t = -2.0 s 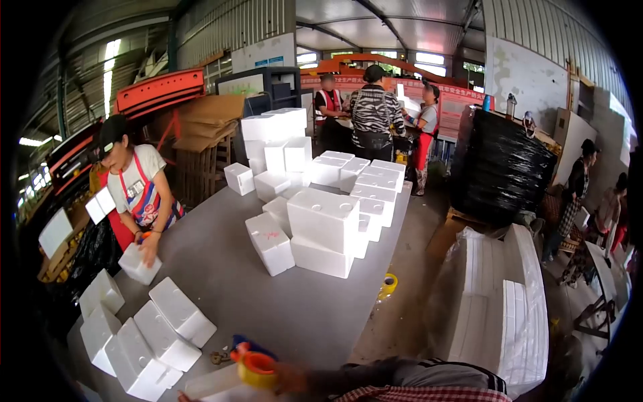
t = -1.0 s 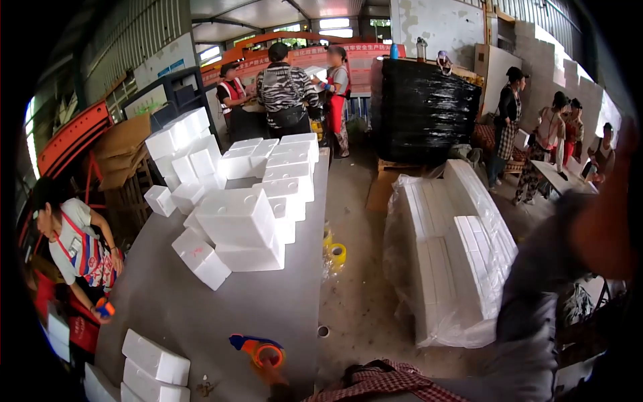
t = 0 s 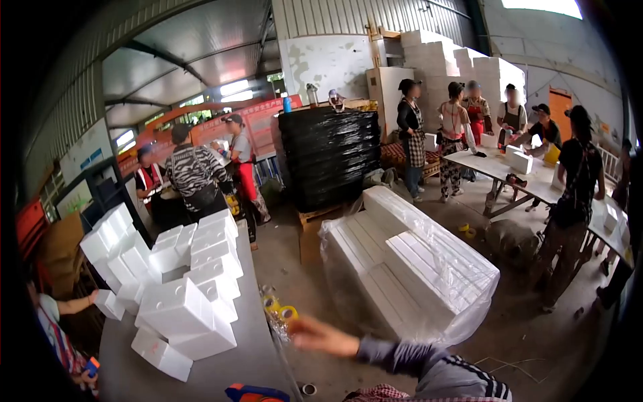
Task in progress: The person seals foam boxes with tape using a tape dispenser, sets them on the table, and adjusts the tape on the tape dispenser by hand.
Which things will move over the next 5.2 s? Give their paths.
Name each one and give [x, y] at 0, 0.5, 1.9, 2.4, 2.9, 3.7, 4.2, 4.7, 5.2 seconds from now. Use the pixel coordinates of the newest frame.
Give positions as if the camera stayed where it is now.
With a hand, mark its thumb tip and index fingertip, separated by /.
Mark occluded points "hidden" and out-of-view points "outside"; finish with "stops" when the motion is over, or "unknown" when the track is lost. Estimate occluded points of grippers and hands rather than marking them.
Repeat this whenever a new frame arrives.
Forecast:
blue and orange tape dispenser: [257, 394] [278, 374] [268, 365] [275, 360] [278, 367] [288, 354] [291, 363] [295, 370] [294, 375]
left hand: outside/[259, 395] [270, 390]/[261, 375] [249, 389]/[230, 369] [246, 377]/[235, 363] [238, 381]/[234, 372] [261, 378]/[246, 358] [268, 383]/[256, 363] [273, 387]/[261, 374] [277, 395]/[262, 383]
right hand: [301, 340]/[289, 324] [297, 382]/[287, 354] [284, 358]/[278, 347] [288, 355]/[287, 340] [298, 366]/[293, 353] [300, 353]/[302, 335] [298, 358]/[296, 340] [301, 358]/[294, 345] [301, 365]/[292, 351]

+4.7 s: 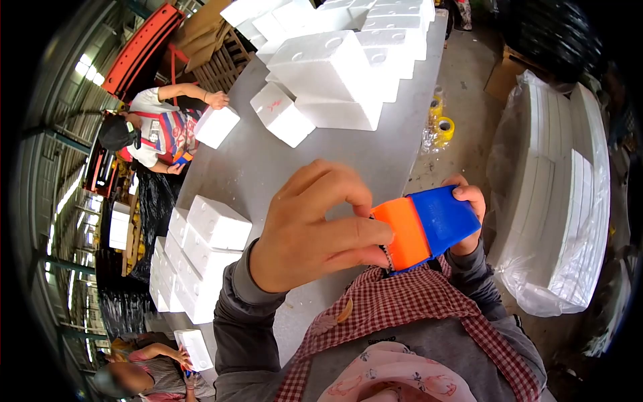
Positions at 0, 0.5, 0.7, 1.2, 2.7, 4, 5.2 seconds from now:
blue and orange tape dispenser: [424, 227] [418, 234] [417, 237] [407, 238] [509, 216] [519, 200] [500, 205]
left hand: [381, 262]/[381, 233] [374, 276]/[370, 246] [370, 278]/[362, 249] [358, 274]/[369, 253] [416, 210]/[406, 193] [436, 219]/[443, 210] [418, 228]/[422, 206]
right hand: [444, 218]/[451, 194] [437, 228]/[444, 201] [433, 232]/[442, 204] [428, 237]/[438, 206] [521, 229]/[537, 207] [530, 220]/[548, 196] [514, 229]/[528, 199]

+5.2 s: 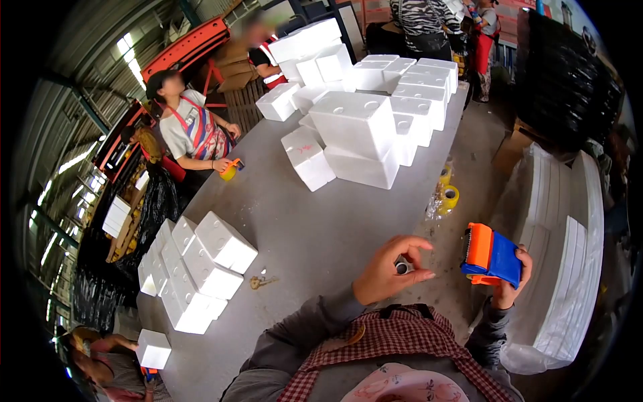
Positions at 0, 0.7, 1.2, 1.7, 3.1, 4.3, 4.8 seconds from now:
blue and orange tape dispenser: [491, 256] [458, 267] [457, 275] [449, 276] [444, 285] stops
left hand: [424, 267]/[429, 249] [419, 279]/[422, 254] [412, 286]/[413, 272] [405, 288]/[409, 267] [404, 305]/[400, 288] [396, 294]/[390, 289] [393, 282]/[398, 277]
right hand: [502, 275]/[516, 252] [477, 284]/[485, 266] [472, 295]/[482, 275] [465, 297]/[475, 278] [468, 290]/[477, 284] stops

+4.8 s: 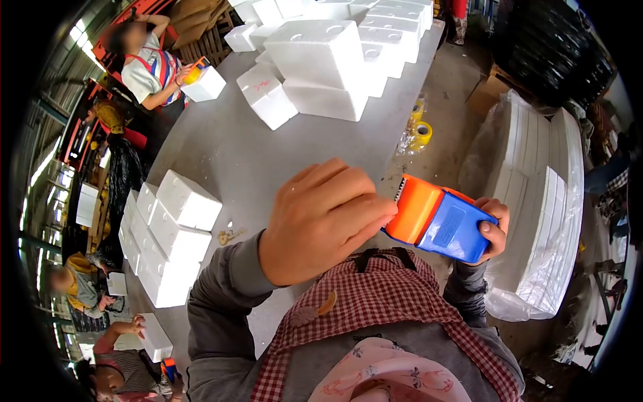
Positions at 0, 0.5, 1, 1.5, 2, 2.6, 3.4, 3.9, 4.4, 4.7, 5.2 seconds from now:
blue and orange tape dispenser: [438, 219] [439, 216] [434, 218] [435, 194] [455, 190] [457, 187] [461, 191] [460, 192] [456, 195] [444, 201] [431, 202]
left hand: [377, 215]/[385, 207] [371, 205]/[378, 205] [370, 212]/[375, 210] [378, 236]/[382, 234] [386, 197]/[393, 194] [376, 186]/[384, 187] [393, 194]/[383, 176] [386, 189]/[362, 191] [406, 197]/[422, 167] [405, 200]/[415, 165] [388, 199]/[386, 176]
right hand: [468, 227]/[481, 221] [463, 230]/[474, 223] [460, 224]/[470, 216] [457, 211]/[469, 199] [471, 205]/[489, 194] [472, 207]/[491, 192] [471, 209]/[495, 196] [472, 210]/[494, 197] [468, 211]/[489, 198] [462, 214]/[476, 202] [450, 216]/[459, 200]

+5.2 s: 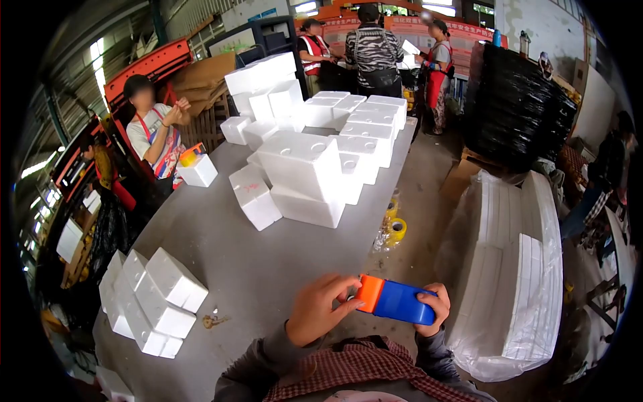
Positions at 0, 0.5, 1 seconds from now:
blue and orange tape dispenser: [396, 300] [389, 279] [363, 285]
left hand: [358, 303]/[356, 287] [354, 317]/[341, 314] [313, 328]/[316, 322]
right hand: [414, 309]/[419, 297] [406, 297]/[412, 280] [370, 296]/[347, 285]

